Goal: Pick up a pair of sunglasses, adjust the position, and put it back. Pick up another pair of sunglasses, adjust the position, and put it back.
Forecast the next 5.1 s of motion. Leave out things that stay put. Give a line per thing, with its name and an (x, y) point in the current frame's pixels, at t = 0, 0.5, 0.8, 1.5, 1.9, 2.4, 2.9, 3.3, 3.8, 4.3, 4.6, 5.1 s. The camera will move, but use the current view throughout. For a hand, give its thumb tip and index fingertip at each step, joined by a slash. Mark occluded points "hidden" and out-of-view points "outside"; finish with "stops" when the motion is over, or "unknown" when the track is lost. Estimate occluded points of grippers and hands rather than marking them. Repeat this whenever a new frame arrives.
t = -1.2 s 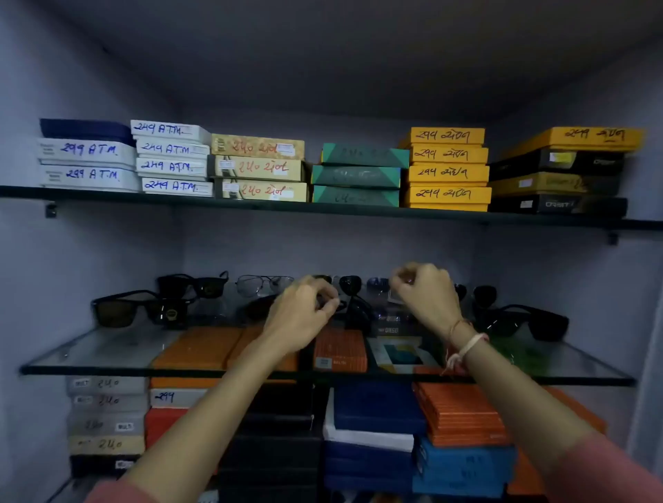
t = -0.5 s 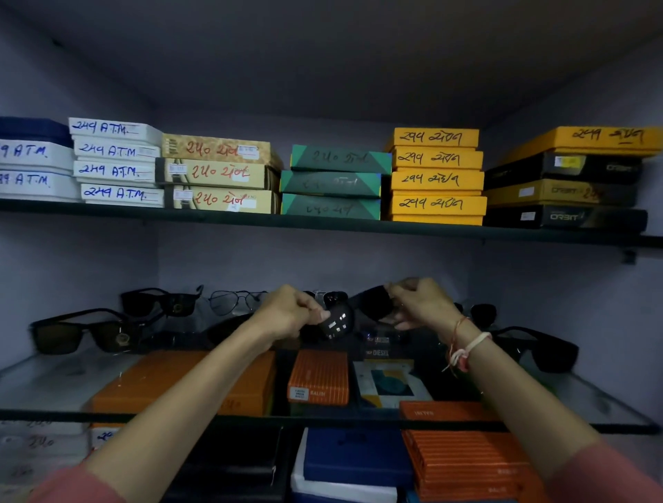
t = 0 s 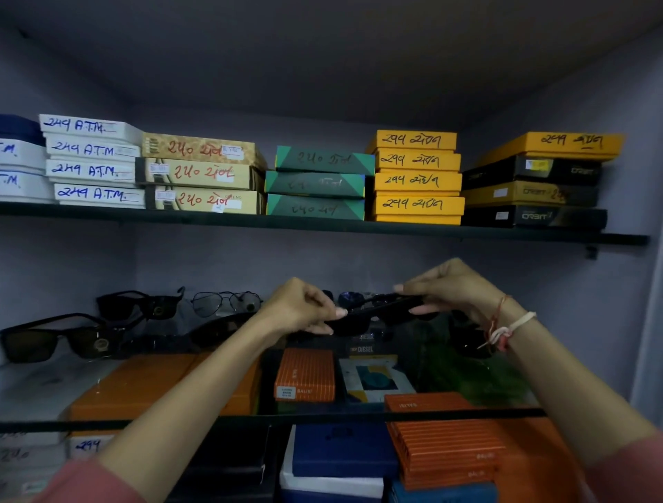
black sunglasses: (375, 314) (381, 318) (391, 320) (409, 337) stops
brown-tinted sunglasses: hidden hidden hidden hidden (276, 322) (242, 324) (252, 305) (265, 308) (270, 307) (292, 337) (294, 340) (289, 339)
left hand: (346, 311)/(337, 313) (348, 299)/(338, 302) (351, 299)/(335, 305) (358, 309)/(342, 327) (250, 316)/(237, 299) (221, 319)/(196, 315) (267, 280)/(281, 296) (273, 304)/(281, 314) (260, 297)/(258, 303) (267, 316)/(256, 324) (271, 321)/(259, 327) (224, 317)/(201, 307)
right hand: (398, 294)/(401, 295) (416, 301)/(421, 305) (425, 299)/(447, 313) (418, 305)/(441, 303) (316, 304)/(324, 307) (291, 322)/(302, 324) (257, 298)/(272, 281) (299, 287)/(300, 278) (311, 286)/(318, 293) (339, 314)/(348, 327) (338, 316)/(350, 322) (328, 290)/(354, 305)

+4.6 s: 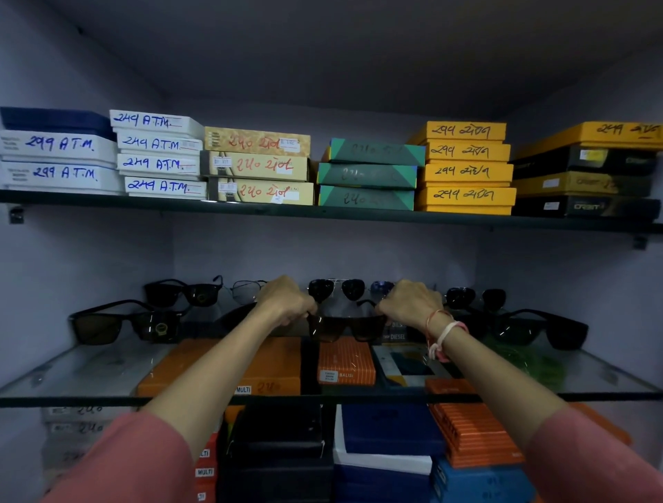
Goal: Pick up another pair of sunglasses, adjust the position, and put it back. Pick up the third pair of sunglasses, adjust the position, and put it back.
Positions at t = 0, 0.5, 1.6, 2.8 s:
dark brown-tinted sunglasses: (240, 318) (251, 316) (277, 298) (271, 323)
left hand: (316, 309)/(307, 313) (271, 304)/(247, 295) (222, 281)/(214, 283) (220, 306)/(193, 303)
right hand: (379, 304)/(391, 310) (370, 279)/(396, 293) (273, 287)/(280, 284) (289, 295)/(297, 301)

